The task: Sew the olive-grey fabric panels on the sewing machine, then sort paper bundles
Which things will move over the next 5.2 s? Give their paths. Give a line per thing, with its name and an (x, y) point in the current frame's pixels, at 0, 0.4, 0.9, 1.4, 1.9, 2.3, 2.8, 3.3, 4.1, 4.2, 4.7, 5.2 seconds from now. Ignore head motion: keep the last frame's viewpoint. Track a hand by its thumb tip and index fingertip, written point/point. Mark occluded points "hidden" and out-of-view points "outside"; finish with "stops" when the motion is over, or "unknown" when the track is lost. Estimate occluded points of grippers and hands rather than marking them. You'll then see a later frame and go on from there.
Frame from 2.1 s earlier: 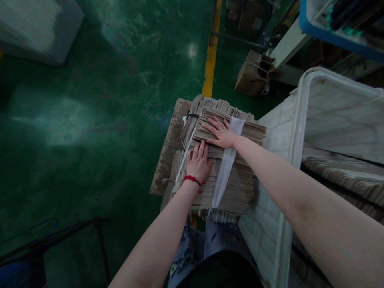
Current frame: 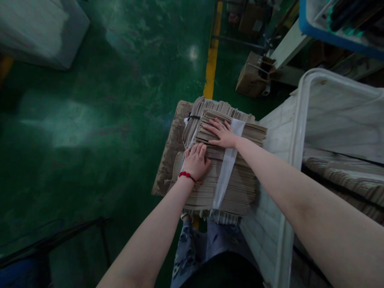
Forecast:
left hand: (208, 159)/(208, 146) (209, 158)/(209, 142) (210, 154)/(210, 144) (211, 155)/(212, 141) (211, 154)/(211, 142) (210, 154)/(211, 142) (210, 153)/(212, 138) (210, 154)/(212, 141) (211, 154)/(212, 141) (211, 154)/(212, 141) (211, 154)/(212, 141) (211, 152)/(212, 137)
right hand: (210, 142)/(205, 127) (213, 143)/(206, 127) (215, 141)/(212, 118) unknown

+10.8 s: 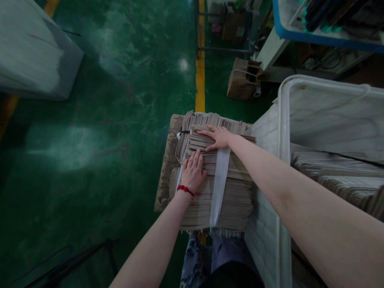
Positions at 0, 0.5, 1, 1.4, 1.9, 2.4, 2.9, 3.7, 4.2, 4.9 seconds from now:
left hand: (203, 170)/(204, 154) (207, 167)/(203, 150) (206, 165)/(204, 150) (203, 164)/(204, 151) (204, 165)/(204, 151) (206, 162)/(205, 151) (201, 161)/(202, 151) (201, 162)/(204, 149) (204, 159)/(206, 148) (202, 156)/(203, 146)

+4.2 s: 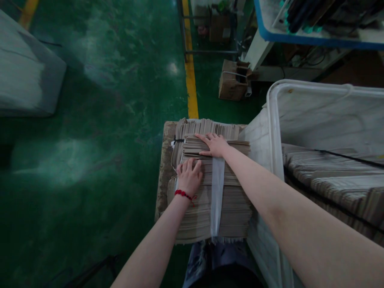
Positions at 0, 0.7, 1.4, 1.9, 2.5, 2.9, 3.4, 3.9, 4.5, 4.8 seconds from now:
left hand: (199, 171)/(200, 159) (197, 169)/(197, 158) (197, 171)/(196, 159) (198, 171)/(196, 159) (198, 171)/(197, 159) (196, 168)/(194, 155) stops

